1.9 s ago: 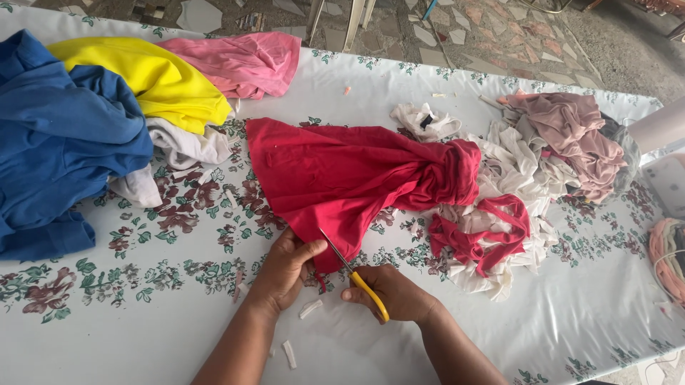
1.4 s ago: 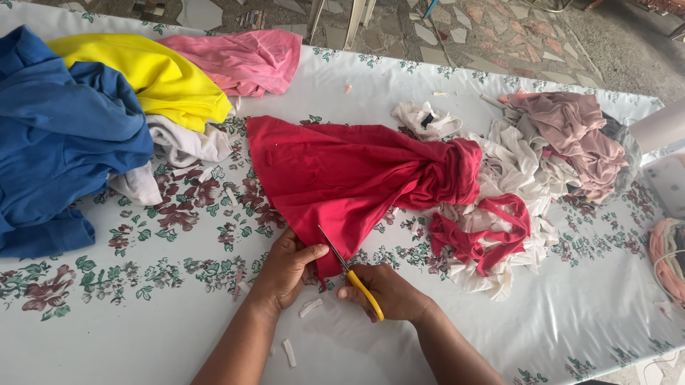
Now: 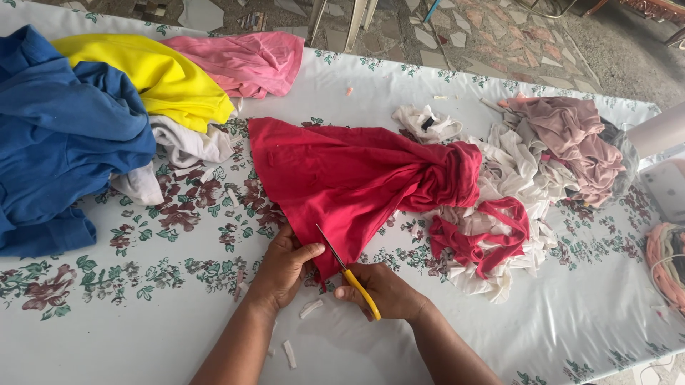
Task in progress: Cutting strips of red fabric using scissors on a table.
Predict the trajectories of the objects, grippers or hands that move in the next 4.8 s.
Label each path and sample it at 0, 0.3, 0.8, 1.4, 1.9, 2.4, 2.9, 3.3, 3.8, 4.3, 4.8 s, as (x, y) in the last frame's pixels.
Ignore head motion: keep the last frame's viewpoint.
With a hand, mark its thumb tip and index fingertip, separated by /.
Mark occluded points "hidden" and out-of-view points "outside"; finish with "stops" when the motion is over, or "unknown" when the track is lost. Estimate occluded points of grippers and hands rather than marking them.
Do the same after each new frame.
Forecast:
yellow-handled scissors: (347, 272) (349, 273) (344, 268) (343, 269) (344, 269) (341, 260) (346, 265) (343, 261) (341, 256) (340, 251) (347, 271)
left hand: (319, 249)/(317, 224) (321, 251)/(318, 219) (321, 252)/(318, 216) (322, 244)/(319, 225) (325, 251)/(321, 229) (328, 255)/(322, 227) (317, 241)/(316, 221) (323, 249)/(320, 225) (328, 256)/(326, 235) (329, 262)/(327, 236) (317, 246)/(322, 238)
right hand: (335, 294)/(354, 301) (337, 293)/(359, 301) (331, 287)/(348, 299) (331, 289)/(346, 301) (333, 289)/(352, 301) (328, 279)/(347, 291) (334, 285)/(354, 298) (331, 279)/(351, 294) (329, 272)/(345, 287) (330, 269)/(342, 280) (337, 293)/(354, 301)

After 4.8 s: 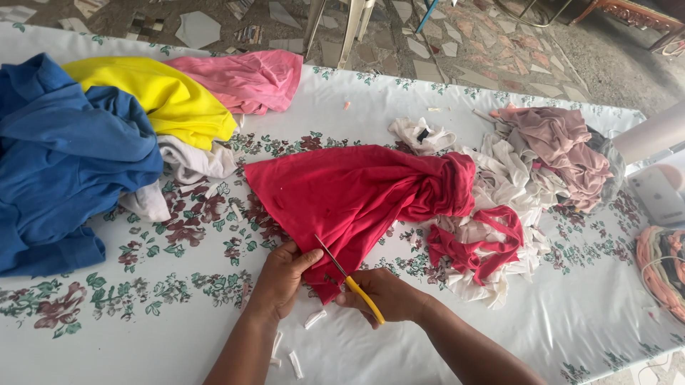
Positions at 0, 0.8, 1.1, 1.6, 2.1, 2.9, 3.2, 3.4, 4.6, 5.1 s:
left hand: (318, 254)/(322, 246) (319, 261)/(324, 234) (323, 264)/(326, 238) (318, 259)/(320, 240) (321, 265)/(320, 243) (328, 271)/(328, 243) (314, 252)/(312, 235) (316, 257)/(314, 237) (318, 256)/(313, 232) (309, 251)/(306, 227)

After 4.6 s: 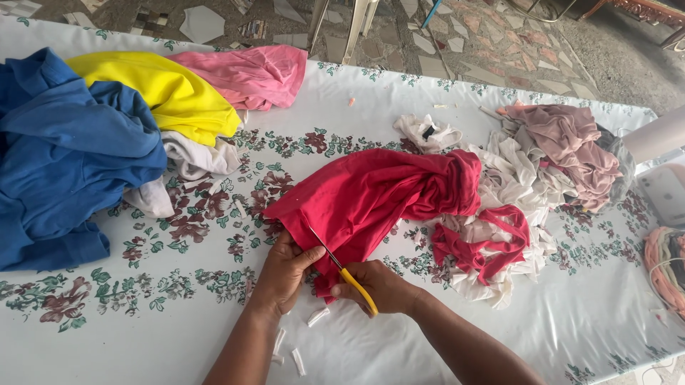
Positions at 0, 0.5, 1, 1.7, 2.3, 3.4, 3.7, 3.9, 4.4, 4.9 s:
left hand: (319, 253)/(315, 229) (311, 247)/(308, 224) (300, 240)/(300, 227) (310, 247)/(309, 230) (317, 255)/(313, 227) (312, 250)/(306, 221) (314, 251)/(306, 217) (321, 251)/(305, 221) (310, 237)/(286, 202) (298, 230)/(258, 201)

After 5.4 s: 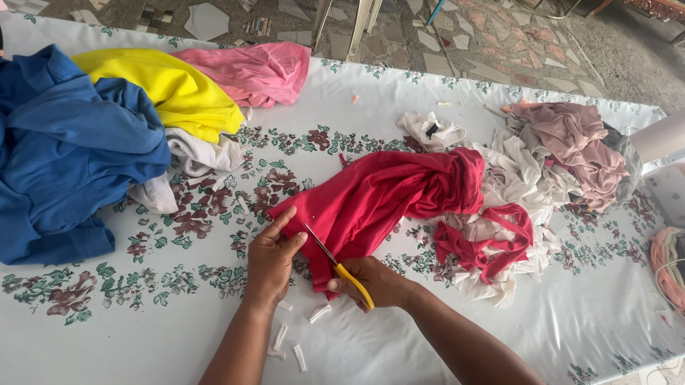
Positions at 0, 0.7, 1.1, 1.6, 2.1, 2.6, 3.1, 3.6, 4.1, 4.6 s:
yellow-handled scissors: (338, 266) (337, 262) (332, 257) (330, 260) (326, 260) (323, 257) stops
left hand: (305, 238)/(292, 210) (313, 240)/(296, 208) (319, 242)/(299, 206) (306, 237)/(292, 210) (290, 227)/(290, 222) (298, 229)/(296, 228) (296, 228)/(296, 232) (300, 229)/(298, 231) stops
right hand: (332, 286)/(346, 296) (330, 283)/(342, 290) (327, 277)/(337, 287) (321, 279)/(332, 288) (318, 279)/(330, 286) (314, 277)/(324, 283) (304, 275)/(322, 280) (302, 277)/(322, 277) (304, 274)/(321, 280) (311, 273)/(325, 285)

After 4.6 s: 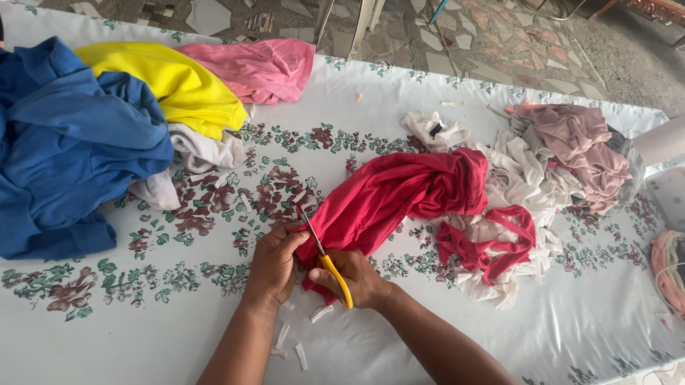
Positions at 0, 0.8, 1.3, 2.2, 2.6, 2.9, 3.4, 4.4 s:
yellow-handled scissors: (324, 257) (323, 255) (323, 254) (335, 239) (353, 220) (356, 220) (371, 220) (358, 233)
left hand: (306, 232)/(305, 230) (305, 232)/(305, 230) (306, 235)/(305, 231) (309, 234)/(307, 224) (306, 234)/(308, 221) (303, 231)/(303, 210) (288, 229)/(291, 211) (308, 233)/(309, 237)
right hand: (315, 271)/(328, 283) (310, 273)/(323, 279) (311, 272)/(320, 279) (316, 252)/(329, 233) (330, 234)/(341, 218) (327, 233)/(343, 220) (338, 238)/(351, 222) (339, 257)/(339, 233)

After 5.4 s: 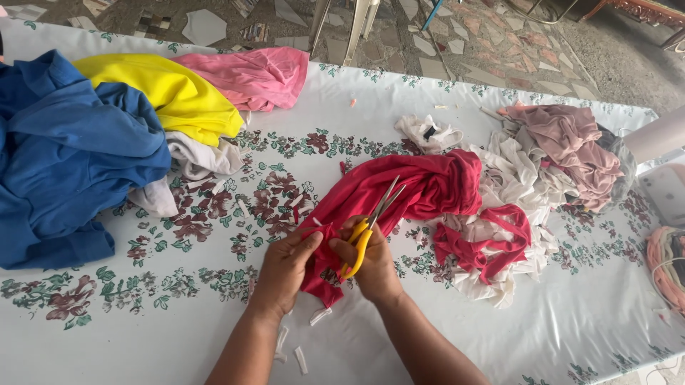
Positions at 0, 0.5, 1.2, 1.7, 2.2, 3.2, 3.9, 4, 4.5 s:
left hand: (317, 231)/(326, 240) (318, 233)/(317, 236) (313, 252)/(315, 249) (328, 262)/(331, 234) (330, 259)/(328, 242) (311, 234)/(304, 219) (325, 242)/(313, 214) (321, 240)/(311, 218) (330, 256)/(311, 220)
right hand: (330, 243)/(342, 226) (338, 239)/(354, 223) (347, 236)/(362, 222) (340, 245)/(348, 229) (338, 244)/(345, 227) (342, 236)/(356, 228) (336, 240)/(351, 227) (333, 244)/(348, 230) (343, 244)/(352, 223)

